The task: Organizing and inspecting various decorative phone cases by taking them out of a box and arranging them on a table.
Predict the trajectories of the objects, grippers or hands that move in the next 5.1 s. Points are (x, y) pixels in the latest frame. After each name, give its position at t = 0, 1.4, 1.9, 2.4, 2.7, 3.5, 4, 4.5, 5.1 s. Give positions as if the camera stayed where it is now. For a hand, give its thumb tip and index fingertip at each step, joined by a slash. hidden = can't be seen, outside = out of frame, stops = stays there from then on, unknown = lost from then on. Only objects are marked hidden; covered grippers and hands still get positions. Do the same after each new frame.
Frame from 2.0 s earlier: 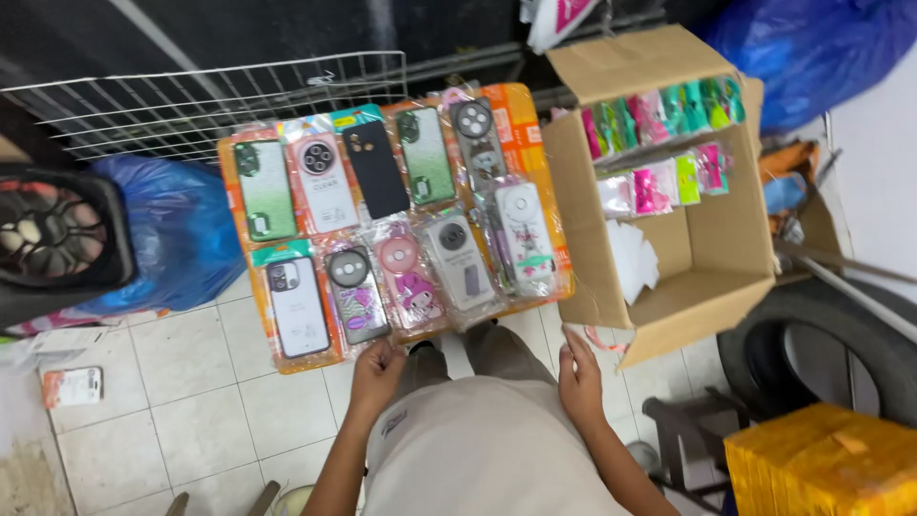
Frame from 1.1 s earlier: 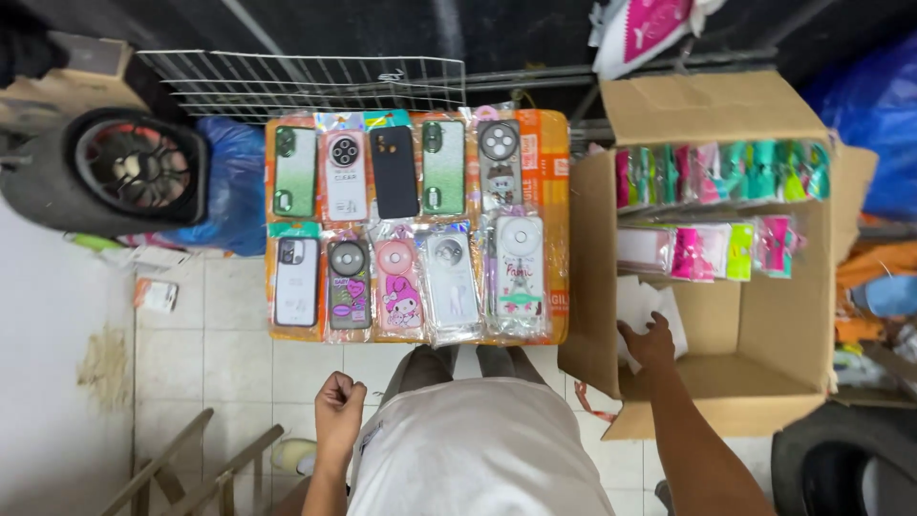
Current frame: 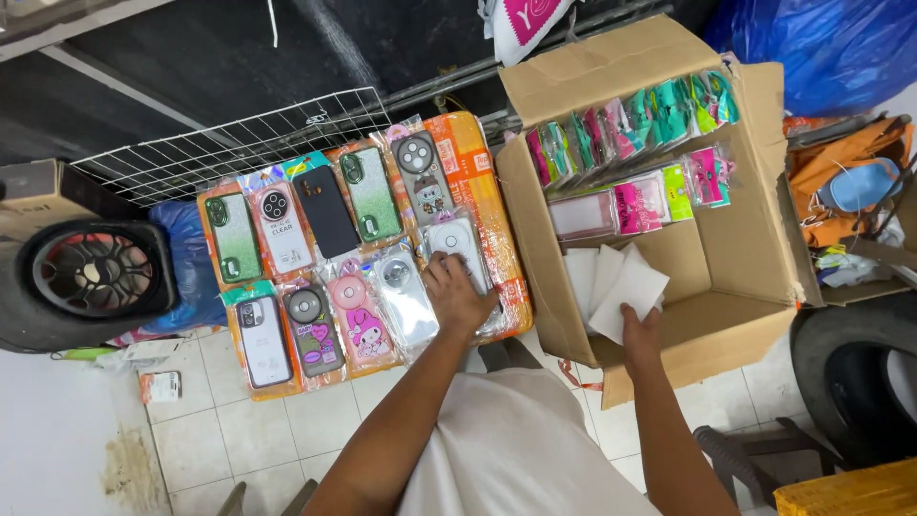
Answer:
clear phone case with green rim: (232, 236) (232, 236) (218, 228) (173, 249) (220, 262) (259, 353) (235, 398) (227, 420) (255, 354)
green gradient glitter insert: (232, 239) (232, 239) (214, 228) (194, 232) (257, 252) stops
white phone-shaped backing card: hidden hidden hidden hidden (203, 261) (203, 261) (203, 261) (207, 271) (193, 305)
white rectangular foam sheet: (629, 294) hidden hidden (537, 324) (383, 255) (296, 322) (209, 403) (198, 427) (233, 368)
left hand: (497, 292)/(459, 260) (222, 242)/(174, 235) (226, 246)/(177, 231) (120, 272)/(148, 240) (155, 288)/(201, 249) (206, 366)/(229, 341) (185, 422)/(199, 399) (172, 443)/(188, 418) (202, 375)/(221, 355)

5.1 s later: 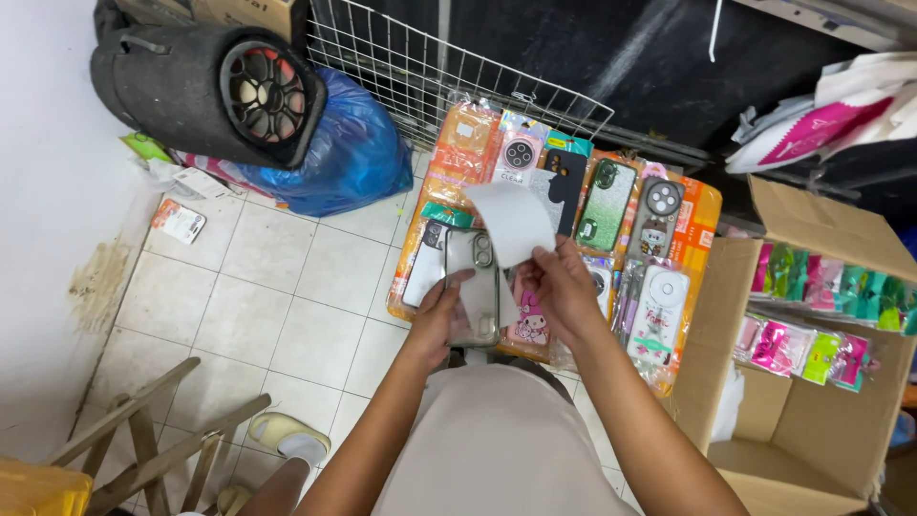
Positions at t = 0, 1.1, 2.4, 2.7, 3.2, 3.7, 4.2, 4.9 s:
clear phone case with green rim: (471, 287) (471, 272) (467, 272) (525, 264) (553, 277) (559, 289) (565, 308) (580, 297)
green gradient glitter insert: (543, 198) (543, 198) (573, 233) (578, 273) (595, 269) (621, 301) (634, 309) (592, 305)
white phone-shaped backing card: (510, 222) (536, 257) (473, 275) (525, 264) (539, 277) (554, 290) (563, 314) hidden
white rectangular foam sheet: (489, 297) (491, 282) (469, 278) hidden hidden hidden hidden (611, 305)
left hand: (455, 285)/(473, 275) (453, 268)/(477, 261) (449, 272)/(468, 267) (506, 257)/(528, 255) (533, 267)/(550, 281) (530, 277)/(560, 280) (543, 291)/(571, 296) (560, 292)/(576, 291)
right hand: (539, 254)/(539, 244) (546, 286)/(546, 281) (582, 231)/(587, 226) (567, 276)/(575, 266) (555, 316)/(563, 303) (645, 312)/(652, 303) (659, 318)/(668, 307) (609, 342)/(619, 341)

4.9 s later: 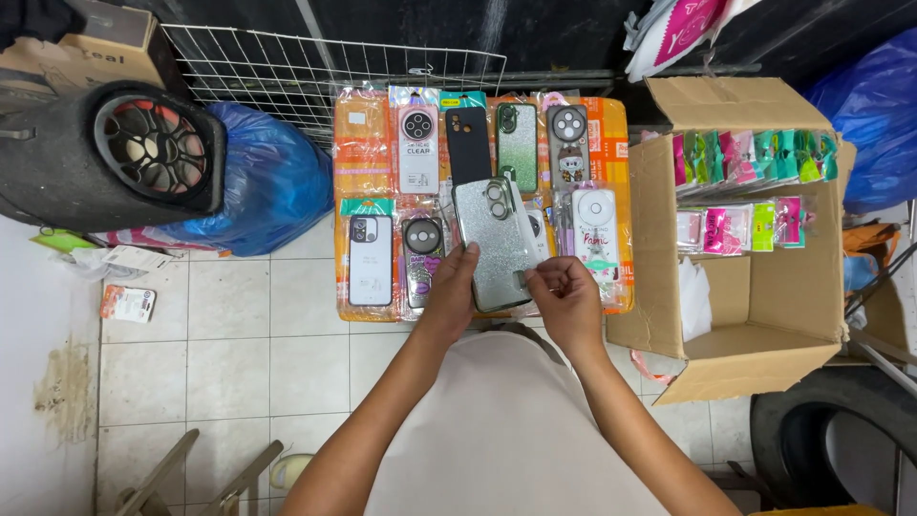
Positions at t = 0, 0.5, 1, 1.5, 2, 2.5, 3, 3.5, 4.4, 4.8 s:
clear phone case with green rim: (493, 244) (491, 246) (498, 268) (498, 262) (509, 256) (506, 252) (512, 253) (548, 253) (609, 246) (643, 233)
green gradient glitter insert: (496, 247) (491, 249) (499, 271) (499, 264) hidden hidden hidden hidden hidden hidden
white phone-shaped backing card: hidden hidden (537, 266) (574, 218) (509, 256) (506, 252) (512, 253) hidden hidden hidden
white rectangular foam sheet: (521, 241) (527, 243) hidden hidden hidden (547, 263) (601, 215) (551, 252) (609, 236) hidden
left hand: (470, 246)/(489, 240) (475, 253)/(487, 241) (478, 270)/(494, 261) (479, 259)/(497, 257) (488, 256)/(506, 254) (489, 258)/(502, 250) (495, 254)/(509, 246) (530, 256)/(541, 245) (595, 251)/(602, 240) (627, 262)/(626, 238)
right hand: (528, 275)/(538, 271) (535, 276)/(546, 258) (552, 261)/(543, 263) (599, 240)/(592, 240) (530, 270)/(541, 275) (564, 254)/(572, 246) (615, 242)/(603, 249) (566, 271)/(584, 270) (602, 313)/(630, 247) (628, 293)/(640, 242)

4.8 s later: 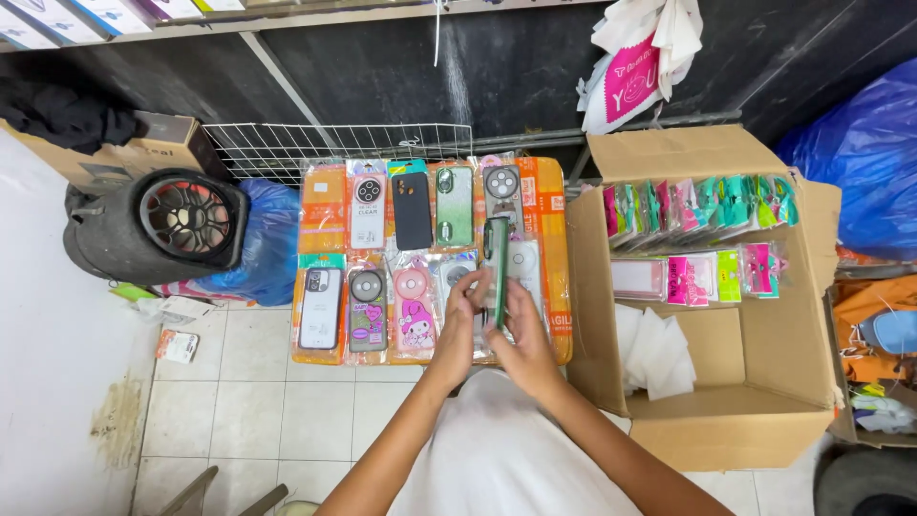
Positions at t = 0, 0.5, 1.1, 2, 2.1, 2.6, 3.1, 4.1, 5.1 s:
clear phone case with green rim: (496, 272) (517, 295) (506, 301) (472, 324) (469, 330) (460, 328) (496, 310) (541, 390) (576, 379)
green gradient glitter insert: hidden (517, 298) (506, 304) (472, 324) (469, 330) (460, 328) (496, 310) hidden hidden
white rectangular foam sheet: hidden hidden hidden hidden hidden hidden hidden (541, 390) (576, 379)
clear plastic sleeve with pink strip: (324, 205) (324, 205) (324, 205) (324, 205) (310, 201) (276, 163) (427, 188) (517, 261) (528, 249)
left hand: (459, 297)/(484, 277) (486, 308)/(487, 299) (480, 312)/(487, 305) (298, 238)/(279, 239) (304, 240)/(285, 240) (278, 212)/(275, 214) (404, 274)/(402, 237) (511, 340)/(499, 304) (524, 336)/(538, 325)
right hand: (489, 329)/(503, 281) (537, 316)/(520, 285) (525, 320)/(510, 296) (478, 338)/(480, 320) (473, 342)/(477, 324) (462, 341)/(467, 324) (493, 332)/(509, 300) (558, 381)/(553, 371) (584, 370)/(578, 364)

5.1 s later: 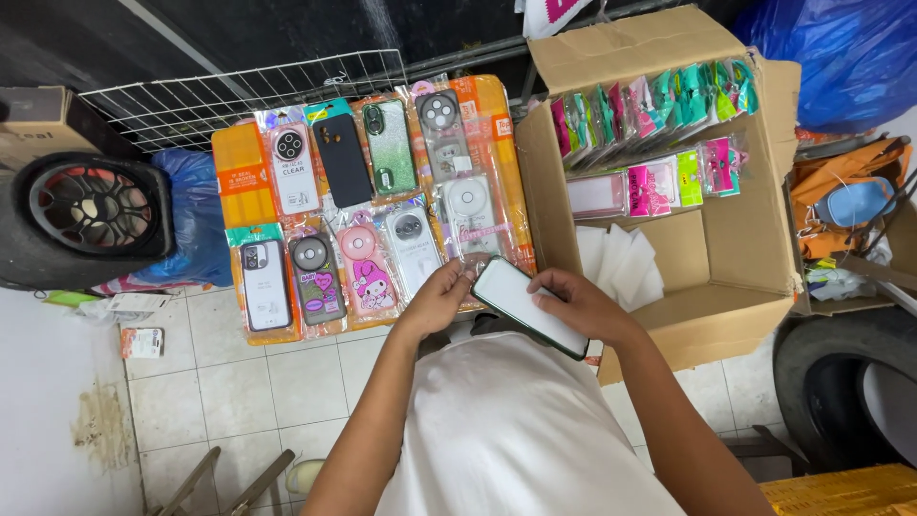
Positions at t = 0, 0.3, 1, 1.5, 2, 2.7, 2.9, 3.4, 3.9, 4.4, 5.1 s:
clear phone case with green rim: (530, 307) (526, 284) (534, 296) (559, 294) (546, 232) (698, 250) (702, 250) (572, 185) (530, 243) (530, 294) (527, 285)
white rectangular foam sheet: (530, 307) (526, 284) (534, 296) (559, 294) (546, 232) (560, 208) (563, 201) (572, 185) (530, 243) (530, 294) (527, 285)
clear plastic sleeve with pink strip: (461, 179) (462, 173) (489, 150) (573, 170) (527, 160) (509, 118) (512, 124) (485, 140) (511, 140) (477, 179) (476, 186)
left hand: (473, 272)/(487, 258) (475, 266)/(485, 247) (463, 236)/(476, 227) (496, 258)/(515, 258) (491, 236)/(506, 235) (468, 219)/(492, 213) (471, 221)/(494, 214) (467, 213)/(484, 201) (476, 218)/(491, 209) (478, 244)/(487, 247) (475, 253)/(486, 257)
right hand: (537, 297)/(531, 292) (537, 281)/(536, 272) (547, 291)/(539, 280) (568, 279)/(565, 264) (588, 225)/(591, 206) (691, 199)/(668, 176) (695, 195)/(671, 172) (603, 229)/(608, 224) (534, 259)/(556, 225) (544, 296)/(529, 255) (542, 284)/(542, 259)

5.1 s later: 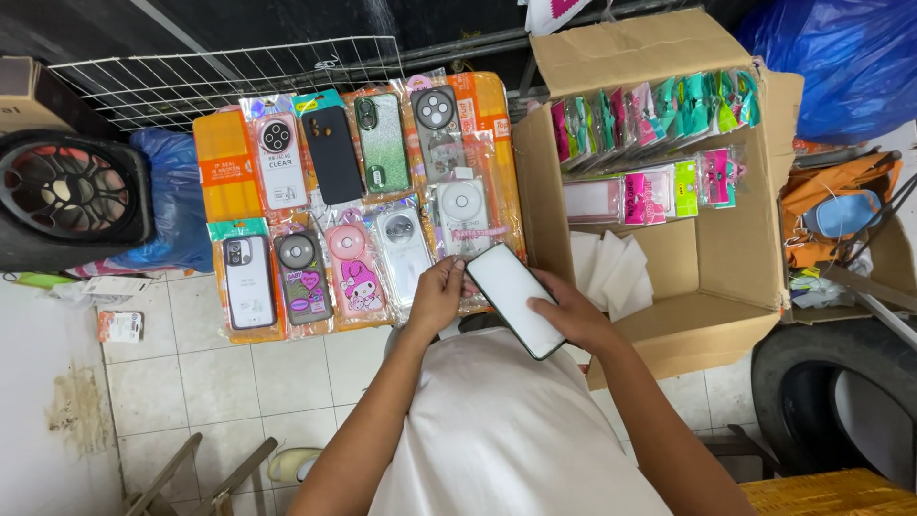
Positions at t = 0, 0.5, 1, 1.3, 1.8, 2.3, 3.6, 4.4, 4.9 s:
clear phone case with green rim: (516, 300) (503, 288) (499, 303) (504, 276) (511, 252) (497, 259) (508, 181) (535, 197) (518, 236)
white rectangular foam sheet: (516, 300) (503, 288) (499, 303) (504, 273) hidden hidden (508, 181) (535, 197) (518, 236)
clear plastic sleeve with pink strip: (466, 193) (476, 212) (497, 271) (504, 273) (507, 263) (493, 251) (510, 163) (540, 183) (523, 228)
left hand: (463, 265)/(474, 268) (470, 278)/(479, 287) (471, 342)/(482, 345) (464, 310)/(468, 296) (474, 283)/(474, 254) (456, 253)/(460, 252) (466, 247)/(452, 266) (483, 248)/(473, 259) (467, 261)/(458, 270)
right hand: (530, 299)/(531, 272) (527, 275)/(518, 266) (536, 330)/(532, 347) (536, 317)/(535, 328) (569, 255)/(566, 264) (538, 269)/(536, 233) (547, 243)/(547, 245) (582, 246)/(547, 239) (637, 226)/(622, 226)

